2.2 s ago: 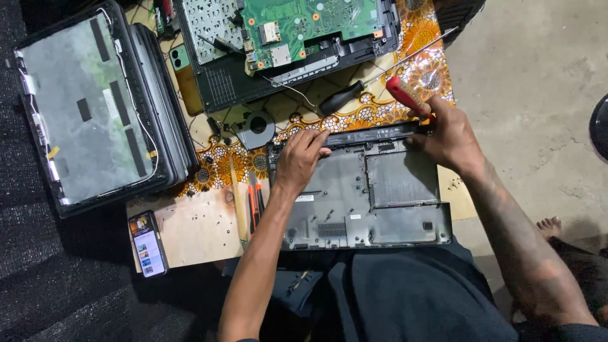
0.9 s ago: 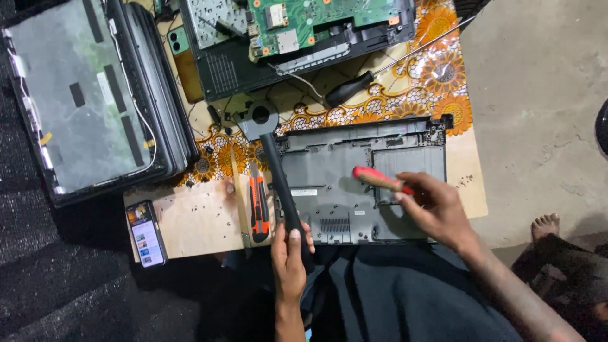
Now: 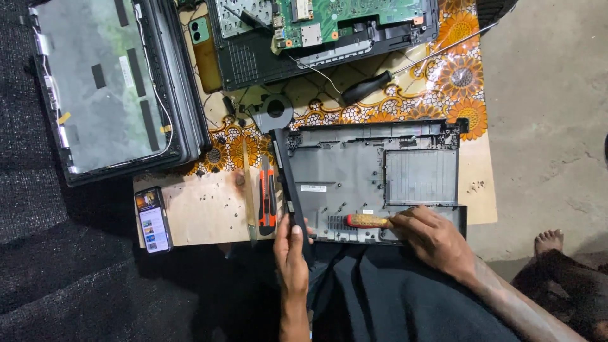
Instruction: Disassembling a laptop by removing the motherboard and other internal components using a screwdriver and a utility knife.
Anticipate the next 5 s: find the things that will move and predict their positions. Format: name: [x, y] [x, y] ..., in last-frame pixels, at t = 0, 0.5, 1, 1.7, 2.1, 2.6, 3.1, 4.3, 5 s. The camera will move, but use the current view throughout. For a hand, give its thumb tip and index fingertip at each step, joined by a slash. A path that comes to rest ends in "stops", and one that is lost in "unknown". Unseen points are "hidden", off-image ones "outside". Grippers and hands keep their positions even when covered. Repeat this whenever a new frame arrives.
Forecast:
black laptop battery: [292, 193] [258, 178] [260, 180] [209, 222] [204, 233] [189, 241] [289, 199] [298, 193] [300, 200]
wooden-handled paintbrush: [249, 190] [249, 190] [249, 190] [249, 190] [243, 203] [238, 193] [368, 234] [357, 242] [350, 253]
left hand: [296, 230]/[293, 210] [269, 215]/[251, 199] [274, 217]/[256, 203] [230, 247]/[221, 235] [224, 259]/[218, 246] [208, 265]/[210, 249] [300, 247]/[299, 231] [306, 237]/[297, 215] [303, 244]/[302, 219]
right hand: [399, 234]/[393, 215] [403, 226]/[395, 223] [399, 228]/[392, 224] [302, 215]/[289, 204] [250, 197]/[235, 187] [255, 196]/[237, 198] [340, 210]/[331, 197] [391, 251]/[353, 230] [398, 259]/[355, 242]

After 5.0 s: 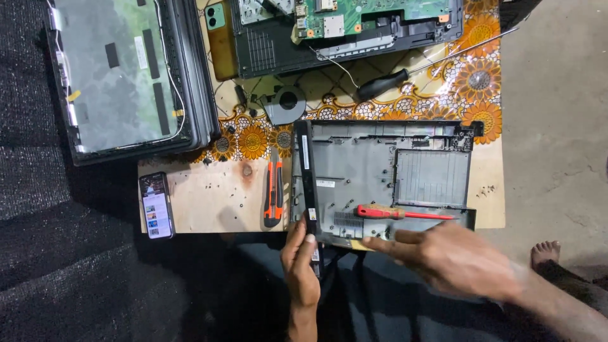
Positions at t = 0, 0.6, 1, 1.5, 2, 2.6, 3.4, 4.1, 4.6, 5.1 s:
black laptop battery: [310, 193] [293, 192] [287, 194] [298, 206] [325, 226] [307, 227] [243, 123] [251, 101] [251, 122] [251, 122]
wooden-handled paintbrush: [366, 246] [375, 277] [372, 295] [377, 283] [383, 213] [370, 222] stops
left hand: [311, 237]/[310, 213] [299, 225]/[307, 204] [286, 224]/[306, 214] [290, 228]/[309, 207] [311, 251]/[342, 235] [299, 250]/[327, 233] [256, 153]/[249, 148] [262, 120]/[258, 125] [247, 152]/[230, 139] [181, 219]/[151, 237]
right hand: [407, 257]/[365, 237] [398, 287]/[355, 271] [402, 305]/[365, 295] [406, 292]/[368, 276] [422, 230]/[382, 214] [407, 242]/[368, 216] [405, 243]/[379, 211] [409, 246]/[383, 213] stops

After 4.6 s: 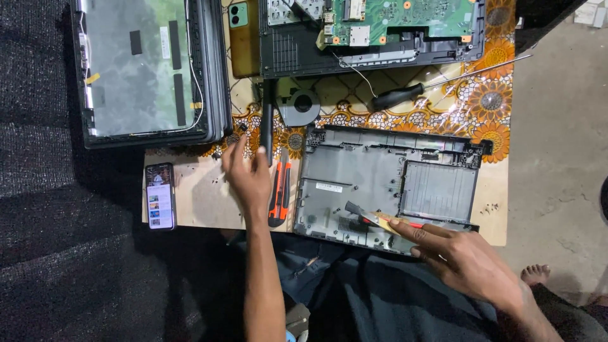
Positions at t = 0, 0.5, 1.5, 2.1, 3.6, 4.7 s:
wooden-handled paintbrush: [386, 224] [388, 225] [382, 224] [389, 252] [288, 140] [288, 139]
left hand: [261, 150]/[246, 136] [185, 212]/[155, 227] [200, 216]/[182, 220] [387, 245]/[390, 224] [287, 167]/[279, 147] [291, 160]/[283, 139]
right hand: [415, 256]/[394, 222] [417, 254]/[394, 221] [410, 254]/[387, 218] [403, 261]/[396, 256] [423, 216]/[425, 203] [422, 217]/[425, 202]

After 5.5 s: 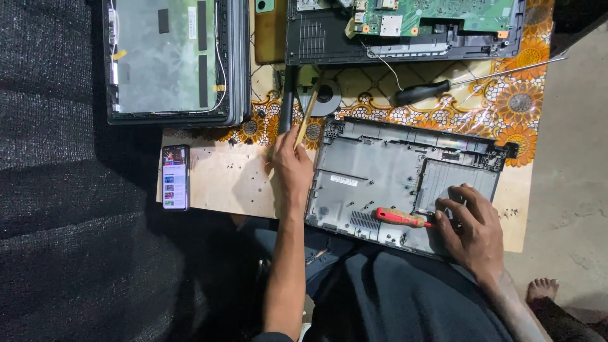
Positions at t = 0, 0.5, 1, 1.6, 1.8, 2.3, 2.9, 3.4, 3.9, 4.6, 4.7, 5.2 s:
orange and black utility knife: [296, 178] [296, 178] [296, 178] [296, 178] [296, 178] [296, 178] [296, 178] [296, 172] [286, 192] [386, 264] [401, 261] [412, 228]
left hand: [300, 145]/[294, 124] [299, 145]/[296, 130] [276, 176]/[274, 163] [286, 185]/[286, 175] [274, 188]/[273, 178] [244, 198]/[235, 193] [236, 204]/[234, 203] stops
right hand: [439, 216]/[443, 201] [439, 215]/[442, 200] [440, 217]/[443, 200] [440, 215]/[443, 201] [441, 216]/[443, 200] [440, 216]/[444, 201] [354, 201]/[347, 192] [295, 202]/[288, 200] [276, 217]/[275, 212] [416, 277]/[398, 287] [413, 270]/[397, 267] [431, 253]/[425, 198]

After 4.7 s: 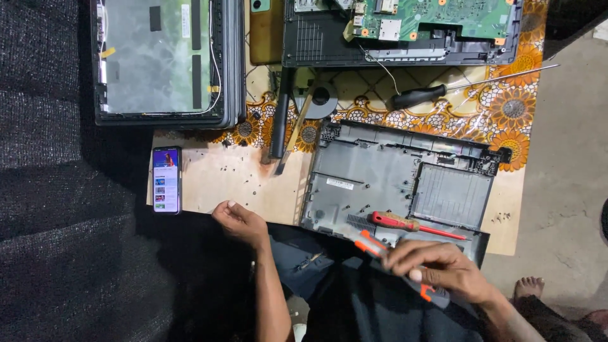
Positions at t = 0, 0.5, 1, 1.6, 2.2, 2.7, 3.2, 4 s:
orange and black utility knife: [399, 267] [408, 233] [413, 239] [422, 223] [422, 217] [463, 200] [464, 196] [463, 194]
left hand: [230, 206]/[230, 205] [231, 205]/[229, 204] [230, 205]/[231, 205] [231, 205]/[230, 204] [231, 205]/[230, 203] [233, 205]/[231, 204] [232, 205]/[230, 203] [195, 200]/[183, 205]
right hand: [410, 275]/[395, 273] [427, 257]/[421, 202] [430, 257]/[408, 221] [438, 239]/[423, 205] [435, 240]/[427, 197] [470, 222]/[474, 190] [466, 215]/[476, 188] [465, 213]/[474, 185]

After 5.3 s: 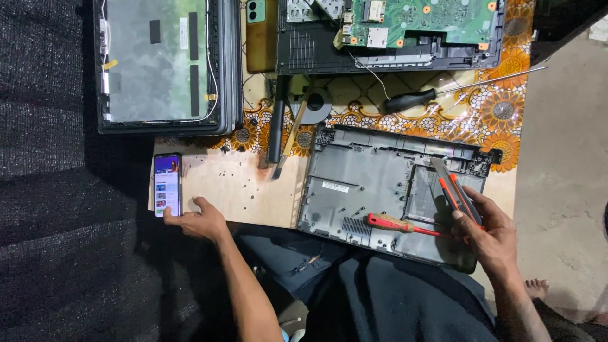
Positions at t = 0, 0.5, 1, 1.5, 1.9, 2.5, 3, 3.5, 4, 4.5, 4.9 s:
orange and black utility knife: [454, 196] [455, 196] [462, 196] [481, 188] [462, 192] [461, 194] [498, 191] [417, 194] [389, 176] stops
left hand: [193, 201]/[170, 210] [193, 200]/[170, 206] [195, 201]/[168, 203] [194, 201]/[167, 203] [193, 200]/[165, 204] [193, 201]/[173, 202] [266, 195]/[254, 185] [355, 166]/[351, 151] [374, 160]/[349, 140] [381, 162]/[349, 140] [381, 161]/[349, 139]
right hand: [457, 214]/[464, 188] [456, 214]/[464, 188] [466, 213]/[472, 189] [487, 205]/[493, 185] [467, 211]/[475, 190] [464, 211]/[475, 190] [499, 204]/[506, 187] [413, 200]/[409, 173] [387, 186]/[387, 167] [388, 183]/[385, 166] [387, 180]/[384, 163]

